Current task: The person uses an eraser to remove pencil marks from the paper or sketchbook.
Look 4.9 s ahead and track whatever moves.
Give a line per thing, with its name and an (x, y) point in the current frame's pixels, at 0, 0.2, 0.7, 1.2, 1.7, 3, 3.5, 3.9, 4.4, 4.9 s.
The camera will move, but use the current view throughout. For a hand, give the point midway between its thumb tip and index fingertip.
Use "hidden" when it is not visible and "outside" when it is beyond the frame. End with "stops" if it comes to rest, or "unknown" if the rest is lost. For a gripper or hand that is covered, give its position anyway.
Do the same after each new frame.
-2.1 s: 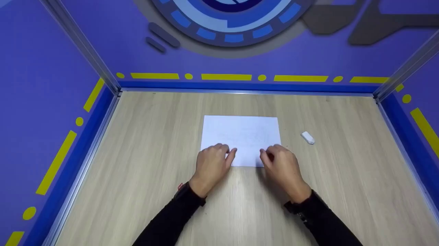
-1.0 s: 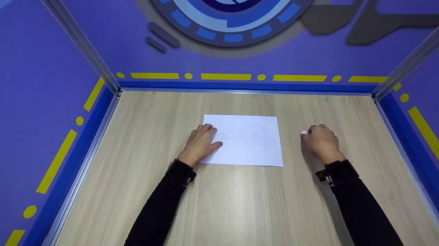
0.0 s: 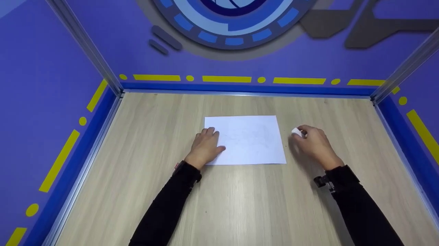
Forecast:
small white eraser: (298, 133) (294, 133) (287, 132) (285, 134) (285, 132) (229, 129) (229, 129) (235, 129) (249, 127) (262, 127)
left hand: (223, 142) (223, 142) (227, 144) (232, 147) stops
right hand: (297, 134) (292, 136) (284, 137) (287, 140) (284, 140) (233, 137) (233, 137) (238, 136) (252, 135) (263, 132)

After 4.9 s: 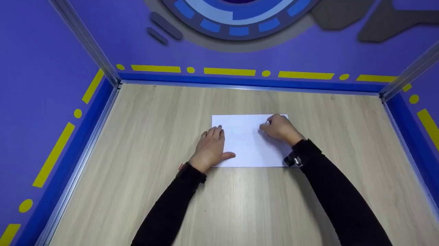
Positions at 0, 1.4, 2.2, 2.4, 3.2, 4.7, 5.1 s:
small white eraser: (266, 124) (263, 122) (235, 124) (236, 123) (252, 123) (284, 123) (283, 124)
right hand: (267, 129) (264, 129) (236, 129) (237, 129) (254, 131) (283, 127) (283, 128)

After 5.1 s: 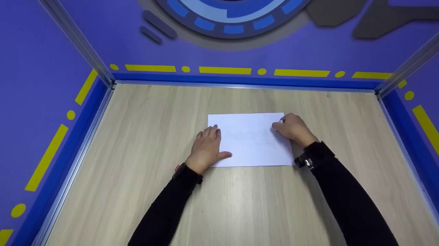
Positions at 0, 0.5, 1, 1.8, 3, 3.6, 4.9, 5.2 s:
small white eraser: (280, 122) (280, 122) (259, 120) (231, 123) (270, 122) (283, 121) (281, 122) (267, 123)
right hand: (280, 126) (280, 129) (260, 128) (232, 128) (272, 129) (284, 129) (281, 129) (268, 131)

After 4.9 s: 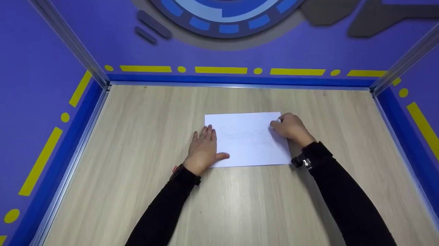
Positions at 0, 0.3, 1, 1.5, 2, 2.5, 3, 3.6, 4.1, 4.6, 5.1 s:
small white eraser: (278, 121) (264, 122) (224, 127) (226, 126) (243, 126) (262, 125) (278, 125) (280, 125) (283, 126) (278, 125) (243, 126)
right hand: (278, 128) (265, 130) (225, 134) (227, 134) (244, 134) (263, 132) (280, 132) (280, 133) (282, 133) (277, 133) (245, 135)

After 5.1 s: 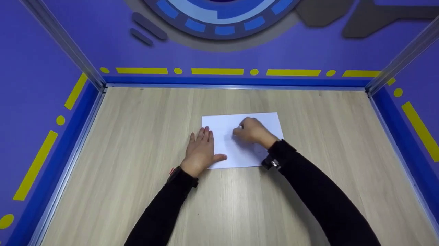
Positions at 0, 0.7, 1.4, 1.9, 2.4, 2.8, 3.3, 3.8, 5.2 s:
small white eraser: (239, 127) (230, 128) (253, 127) (272, 126) (276, 126) (276, 126) (285, 120) (254, 123) (260, 121)
right hand: (241, 137) (231, 136) (254, 135) (272, 134) (278, 135) (277, 134) (285, 127) (257, 131) (260, 129)

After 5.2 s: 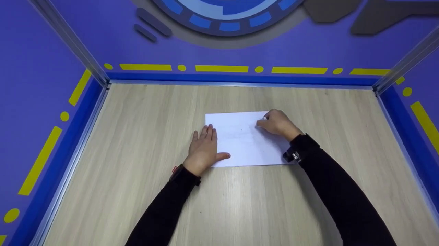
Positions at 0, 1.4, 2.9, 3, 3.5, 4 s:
small white eraser: (264, 119) (281, 119) (225, 130) (225, 130) (233, 129) (250, 128)
right hand: (264, 127) (279, 126) (227, 139) (227, 140) (234, 138) (253, 137)

